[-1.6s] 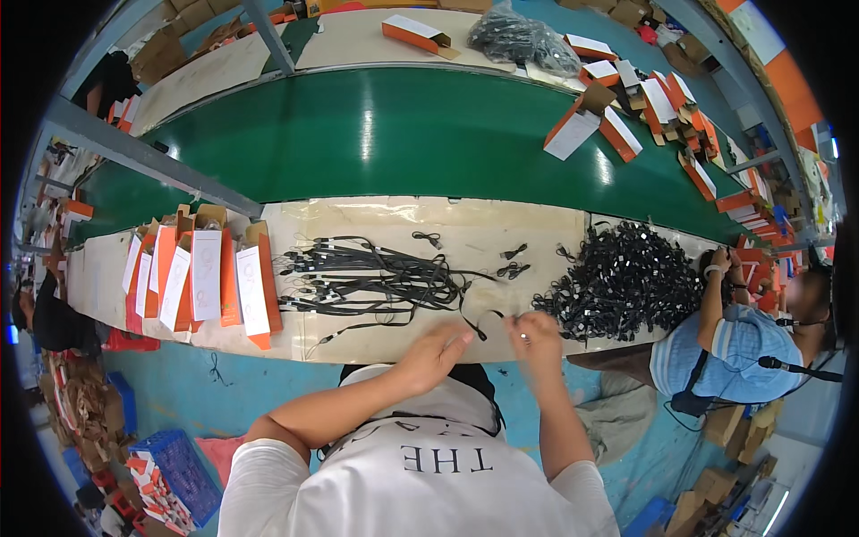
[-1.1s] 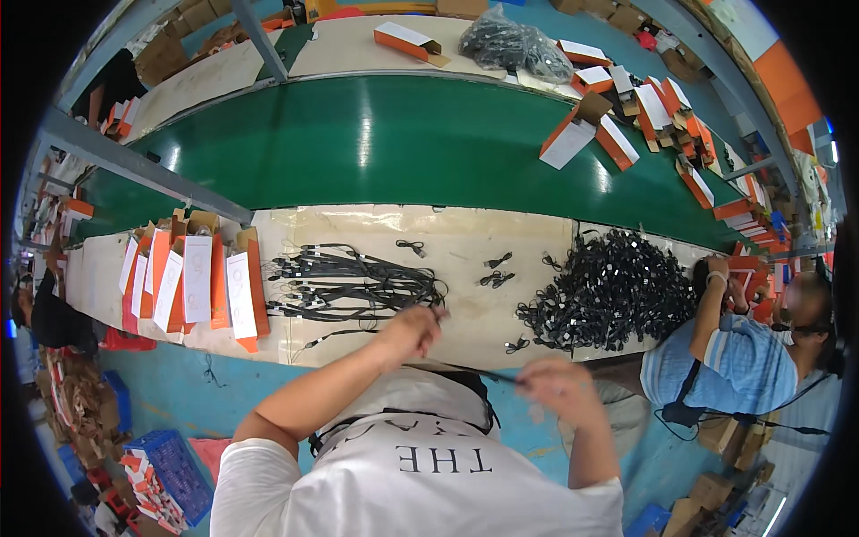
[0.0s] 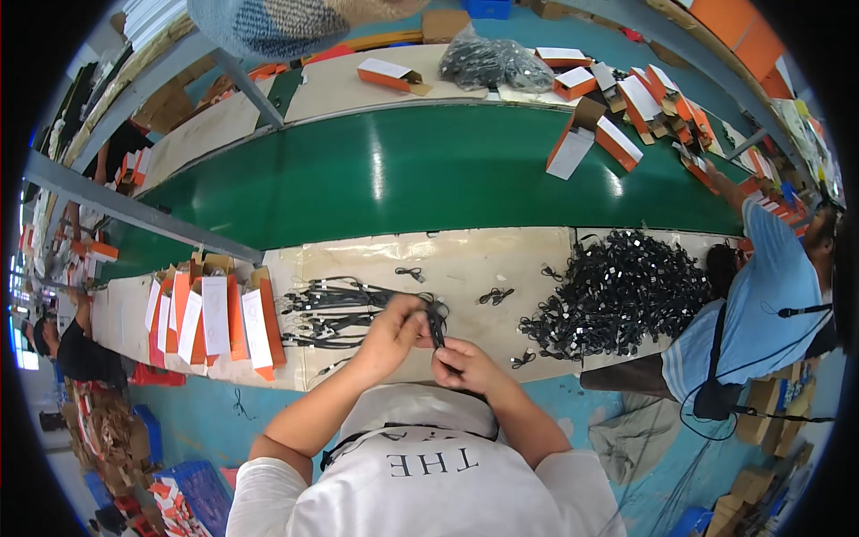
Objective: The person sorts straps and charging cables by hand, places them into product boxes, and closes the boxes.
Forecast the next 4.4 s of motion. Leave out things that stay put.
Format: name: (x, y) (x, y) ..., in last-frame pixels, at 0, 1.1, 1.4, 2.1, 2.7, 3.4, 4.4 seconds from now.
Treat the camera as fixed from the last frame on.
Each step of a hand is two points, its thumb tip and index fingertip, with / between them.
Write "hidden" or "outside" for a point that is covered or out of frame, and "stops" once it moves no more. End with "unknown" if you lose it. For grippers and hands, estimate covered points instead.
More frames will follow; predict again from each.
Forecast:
orange and white product box: (260, 326) (250, 320) (270, 317) (386, 327) (543, 163) (544, 162) (585, 156)
orange and white product box: (215, 314) (215, 314) (215, 314) (215, 314) (215, 314) (212, 318) (275, 318)
black strap: (436, 326) (428, 318) (401, 298) hidden hidden hidden hidden
coiled black charging cable: (438, 336) (423, 318) (391, 297) hidden hidden hidden hidden
left hand: (422, 322)/(424, 319) (280, 342)/(250, 334) (287, 351)/(255, 335) (368, 357)/(363, 326) (324, 315)/(307, 288) (213, 334)/(182, 323) (302, 350)/(272, 333)
right hand: (442, 360)/(423, 345) (425, 321)/(423, 314) (402, 302)/(403, 298) (406, 337)/(409, 305) (562, 157)/(559, 147) (560, 154)/(561, 134) (451, 285)/(449, 279)

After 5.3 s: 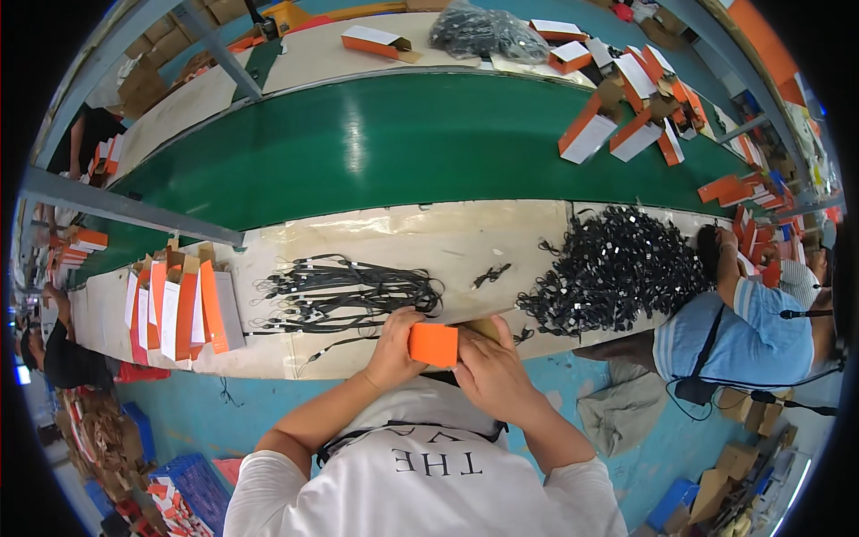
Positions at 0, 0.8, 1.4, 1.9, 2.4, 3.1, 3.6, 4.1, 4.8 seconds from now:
orange and white product box: (438, 344) (467, 242) (467, 242) (467, 242) (486, 227) (496, 293) (497, 305) (497, 297) (485, 232)
black strap: hidden (436, 320) (475, 350) (459, 320) hidden hidden (528, 289) (516, 279) hidden
left hand: (437, 352)/(424, 316) (435, 329)/(446, 347) (457, 388)/(459, 398) (442, 317)/(443, 308) (490, 254)/(464, 217) (492, 316)/(490, 272) (493, 324)/(485, 282) (491, 317)/(476, 277) (501, 258)/(479, 217)
right hand: (462, 358)/(457, 334) (454, 333)/(456, 331) (493, 316)/(491, 310) (479, 339)/(474, 324) (596, 253)/(591, 241) (523, 301)/(518, 282) (557, 314)/(557, 281) (534, 315)/(542, 294) (504, 257)/(514, 226)

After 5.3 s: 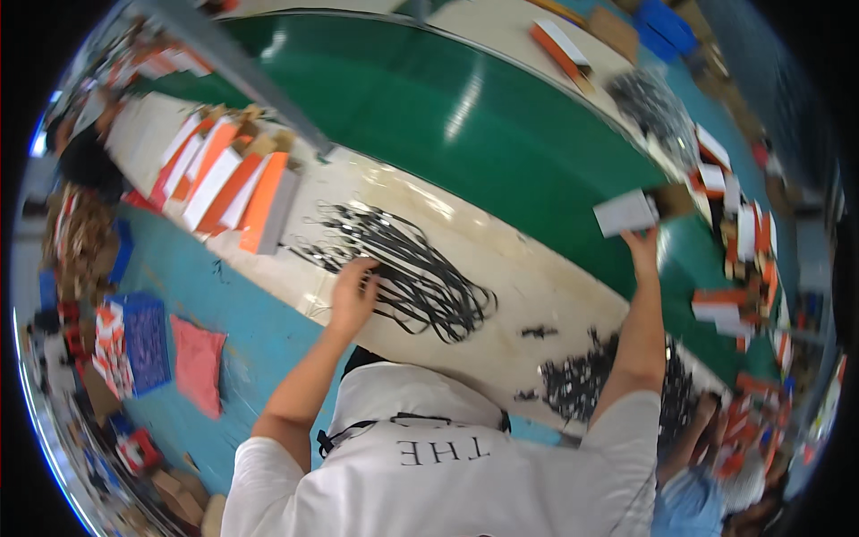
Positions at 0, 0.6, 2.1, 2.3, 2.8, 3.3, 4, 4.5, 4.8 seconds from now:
orange and white product box: (632, 212) (678, 287) stops
black strap: hidden (481, 292) (415, 247) (459, 337) (422, 299) (418, 303) (419, 291) (398, 293) (444, 292)
coiled black charging cable: (538, 332) (538, 332) (499, 362) (479, 342) (435, 309) (450, 310) (425, 294) (406, 287) (451, 291)
left hand: (374, 279)/(374, 264) (463, 370)/(469, 376) (418, 301)/(424, 303) (439, 343)/(454, 339) (413, 290)/(411, 285) (373, 301)/(389, 298) (408, 286)/(404, 276) (392, 289)/(391, 279) (312, 210)/(290, 185)
right hand: (623, 230)/(647, 216) (496, 318)/(496, 305) (509, 362)/(516, 349) (455, 356)/(455, 344) (439, 343)/(435, 320) (476, 318)/(471, 302) (409, 310)/(415, 289) (414, 288)/(403, 264) (453, 287)/(452, 268)

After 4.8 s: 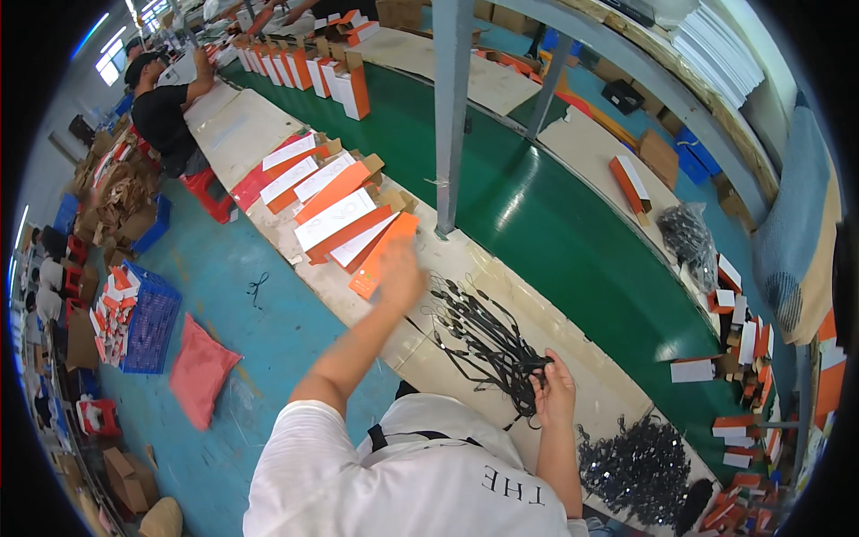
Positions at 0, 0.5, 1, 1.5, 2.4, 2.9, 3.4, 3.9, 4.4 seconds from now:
orange and white product box: (383, 256) (495, 356) (508, 405) (521, 411) (610, 353) (684, 347) stops
black strap: hidden hidden hidden hidden hidden hidden (538, 423) (541, 472) (528, 420)
left hand: (426, 274)/(415, 245) (483, 375)/(484, 333) (497, 413)/(512, 388) (515, 419)/(533, 394) (595, 363)/(607, 327) (401, 267)/(407, 252) (522, 434)/(515, 446) (546, 411)/(548, 422) (529, 425)/(519, 430)
right hand: (548, 364)/(547, 350) (541, 369)/(554, 360) (535, 424)/(533, 412) (544, 461)/(553, 429) (617, 369)/(628, 352) (648, 355)/(655, 353) (536, 434)/(545, 428) (559, 521)/(562, 516) (575, 439)/(580, 431)

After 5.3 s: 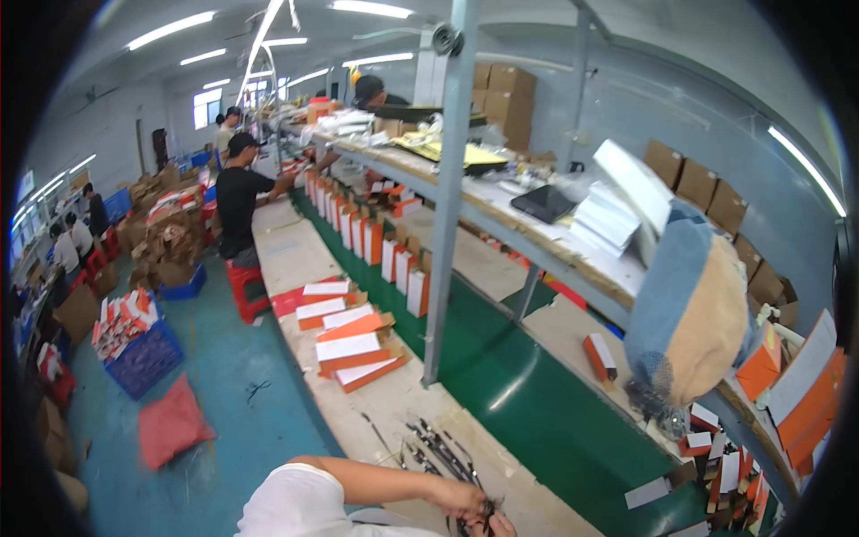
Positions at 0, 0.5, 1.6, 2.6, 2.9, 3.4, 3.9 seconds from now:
orange and white product box: (349, 349) (349, 349) (427, 422) (631, 462) (637, 459) (635, 470) (635, 470)
black strap: (487, 511) (470, 477) (471, 464) hidden hidden hidden hidden
black strap: hidden hidden hidden hidden hidden (469, 532) outside
coiled black charging cable: (491, 514) (469, 483) (477, 465) hidden hidden hidden hidden
left hand: (483, 507)/(478, 511) (464, 479)/(464, 474) (415, 437)/(422, 408) (475, 505)/(492, 483) (451, 497)/(463, 478) (450, 536)/outside (472, 517)/(477, 529)
right hand: (491, 510)/(475, 511) (463, 499)/(463, 495) (474, 467)/(480, 458) (637, 483)/(641, 476) (654, 474)/(656, 464) outside outside

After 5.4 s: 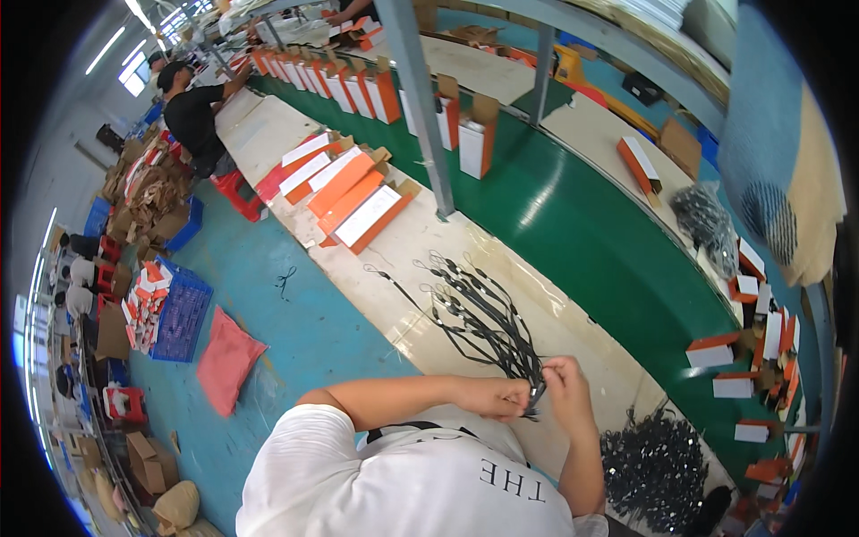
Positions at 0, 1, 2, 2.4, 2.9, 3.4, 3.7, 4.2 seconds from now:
orange and white product box: (370, 217) (370, 217) (469, 327) (554, 359) (696, 323) (711, 323) stops
black strap: (536, 393) (543, 344) (512, 328) hidden hidden hidden hidden hidden
black strap: hidden hidden hidden hidden hidden hidden (514, 386) (531, 387)
left hand: (520, 400)/(523, 392) (454, 298)/(462, 284) (461, 353)/(468, 315) (527, 378)/(550, 348) (561, 368)/(579, 342) (487, 359)/(495, 347) (478, 382)/(482, 384) (516, 440)/(512, 459)
right hand: (543, 372)/(546, 373) (546, 344)/(546, 336) (514, 334)/(519, 327) (542, 382)/(557, 364) (699, 339)/(698, 331) (650, 361)/(654, 352) (520, 409)/(521, 403) (551, 405)/(555, 401)

